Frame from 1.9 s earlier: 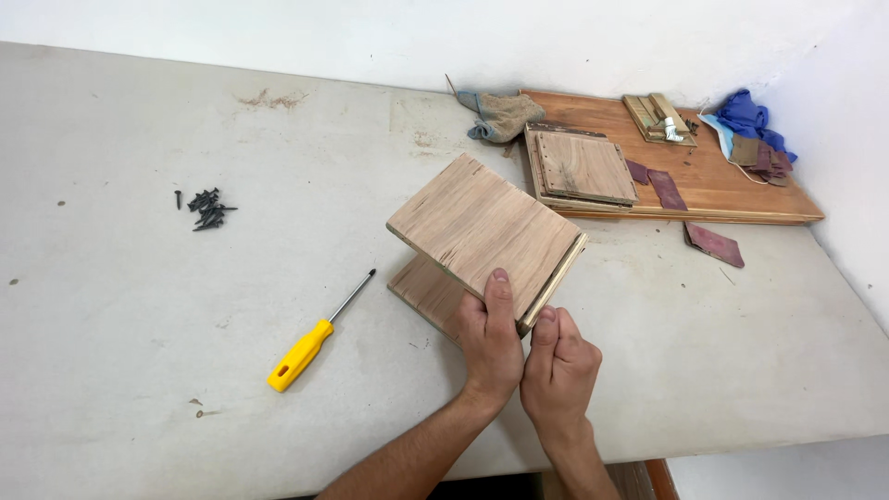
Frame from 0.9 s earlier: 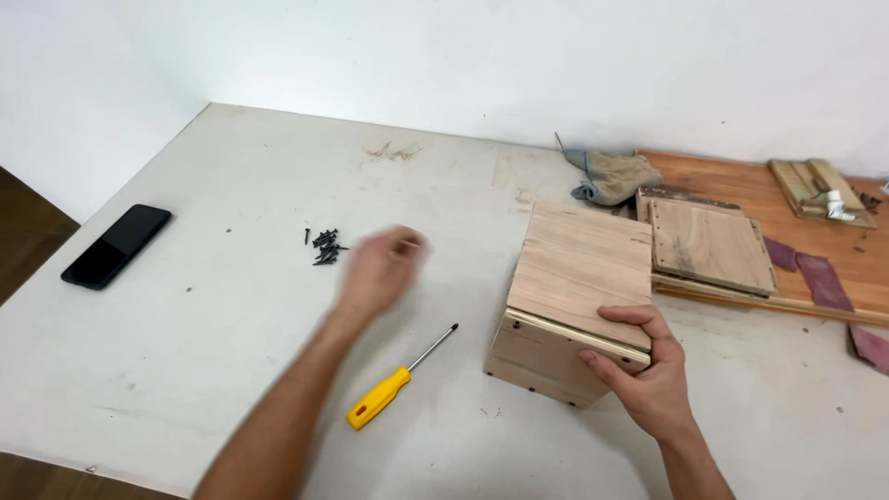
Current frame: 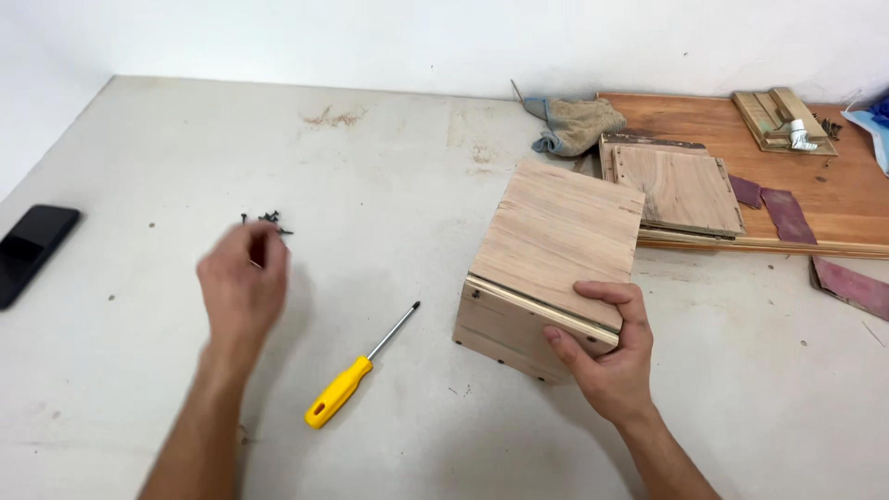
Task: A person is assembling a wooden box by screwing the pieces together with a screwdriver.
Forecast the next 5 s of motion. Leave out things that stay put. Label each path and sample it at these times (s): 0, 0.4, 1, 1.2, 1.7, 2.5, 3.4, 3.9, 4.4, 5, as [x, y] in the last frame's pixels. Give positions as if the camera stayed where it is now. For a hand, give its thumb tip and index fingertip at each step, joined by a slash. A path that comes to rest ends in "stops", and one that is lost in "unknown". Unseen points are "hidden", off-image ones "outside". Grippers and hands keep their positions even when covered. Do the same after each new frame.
partly assembled wooden box: [551, 267] [557, 272] [560, 271] [559, 271] [561, 273] [555, 282] [555, 279] [554, 279] [558, 279] [567, 280]
yellow-handled screwdriver: [357, 369] [357, 369] [357, 369] [357, 369] [357, 369] [434, 442] [431, 426] [435, 432] [428, 425] [420, 416]
black screw: hidden [525, 337] [531, 325] [533, 324] [526, 321] [519, 320] [515, 316] [514, 317] [507, 310] [507, 306]
left hand: [272, 242]/[280, 236] [509, 347]/[517, 349] [512, 335]/[523, 335] [518, 333]/[528, 329] [440, 345]/[438, 323] [439, 473]/[430, 422] [439, 458]/[427, 407] [442, 459]/[427, 412] [425, 451]/[427, 418] [412, 430]/[424, 426]
right hand: [552, 328]/[582, 291] [552, 331]/[583, 297] [551, 333]/[584, 298] [549, 334]/[584, 300] [548, 332]/[585, 298] [527, 322]/[584, 298] [526, 322]/[581, 297] [525, 322]/[581, 296] [530, 322]/[579, 297] [533, 323]/[581, 299]

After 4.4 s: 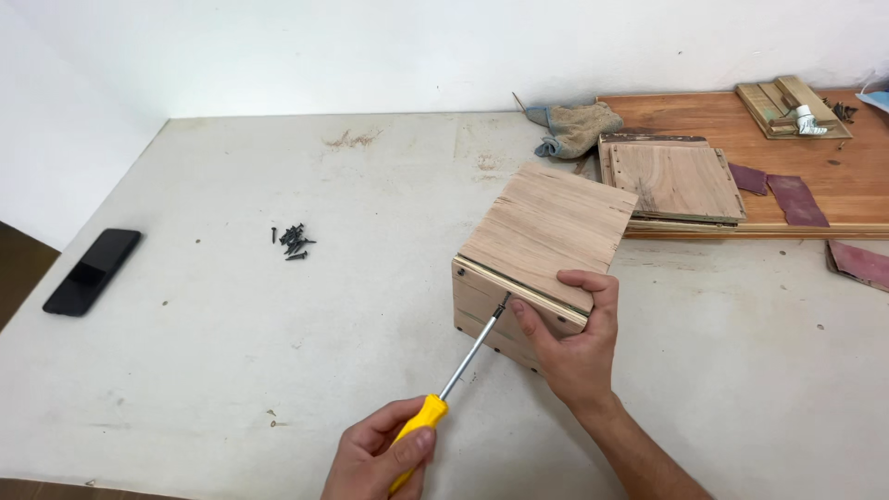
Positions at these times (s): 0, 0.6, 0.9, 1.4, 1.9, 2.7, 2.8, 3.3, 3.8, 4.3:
yellow-handled screwdriver: [433, 408] [434, 406] [420, 395] [431, 405] [420, 389] [431, 397] [421, 392] [424, 400] [422, 393] [421, 392]
left hand: [429, 429]/[433, 402] [414, 407]/[427, 406] [397, 401]/[403, 388] [414, 418]/[415, 398] [422, 414]/[416, 393] [405, 395]/[430, 426] [409, 399]/[416, 404] [421, 400]/[422, 415] [416, 408]/[420, 405] [418, 406]/[413, 410]
right hand: [518, 305]/[563, 280] [522, 306]/[566, 282] [523, 311]/[564, 285] [525, 317]/[564, 288] [520, 326]/[559, 296] [519, 320]/[559, 292] stops

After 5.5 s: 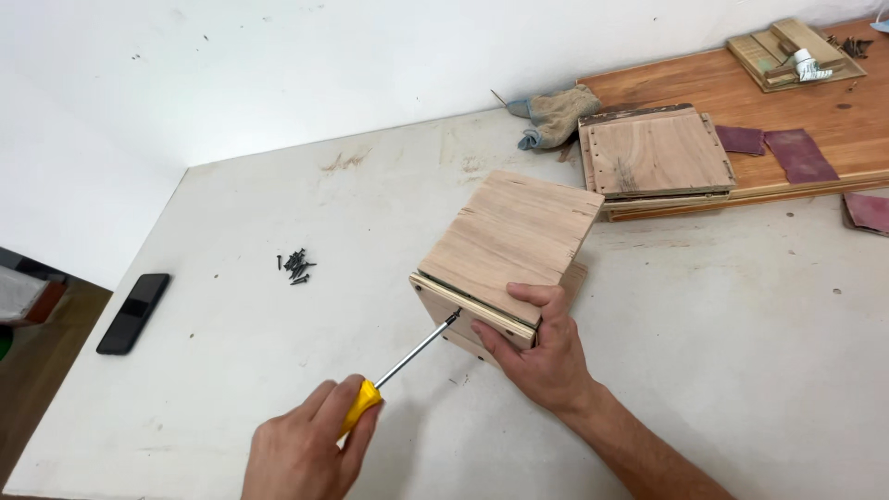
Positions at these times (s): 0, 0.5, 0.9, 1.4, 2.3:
yellow-handled screwdriver: [368, 393] [368, 399] [381, 410] [379, 403] hidden
black screw: [458, 311] [457, 310] [457, 309] [455, 307] [443, 329]
left hand: [374, 408]/[362, 398] [368, 420]/[360, 384] [381, 421]/[394, 417] [379, 417]/[394, 413] unknown
right hand: [479, 330]/[516, 292] [480, 330]/[513, 293] [479, 327]/[513, 290] [478, 327]/[511, 289] [469, 348]/[489, 315]

